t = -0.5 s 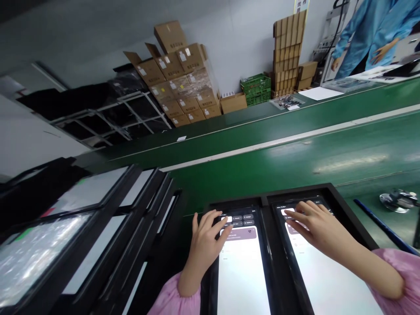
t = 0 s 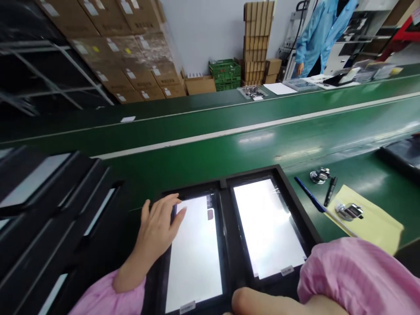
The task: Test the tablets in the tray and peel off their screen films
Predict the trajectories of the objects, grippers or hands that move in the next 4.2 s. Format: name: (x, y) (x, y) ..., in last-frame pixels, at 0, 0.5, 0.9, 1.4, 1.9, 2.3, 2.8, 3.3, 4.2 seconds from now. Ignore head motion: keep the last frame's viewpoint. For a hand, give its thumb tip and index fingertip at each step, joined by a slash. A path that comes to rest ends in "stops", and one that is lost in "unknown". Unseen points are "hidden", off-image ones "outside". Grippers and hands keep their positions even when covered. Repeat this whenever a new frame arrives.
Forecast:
black foam tray with two tablets: (233, 241) (233, 241) (233, 241) (233, 241) (222, 184) (221, 155) (234, 151) stops
clear screen film with label: (268, 227) (268, 227) (268, 227) (268, 227) (250, 176) (240, 149) (253, 149) stops
clear screen film with label: (194, 252) (194, 252) (194, 252) (194, 252) (187, 190) (198, 158) (214, 156) stops
clear screen film with label: hidden hidden hidden hidden (264, 235) (264, 235) (264, 235) (266, 210) (266, 182)
left hand: (178, 211)/(180, 205) (207, 226)/(208, 208) (208, 224)/(207, 210) (160, 300)/(146, 248) (148, 233)/(142, 223) (177, 194)/(177, 195) (211, 217)/(209, 208) (256, 260)/(253, 265) (238, 176)/(236, 176)

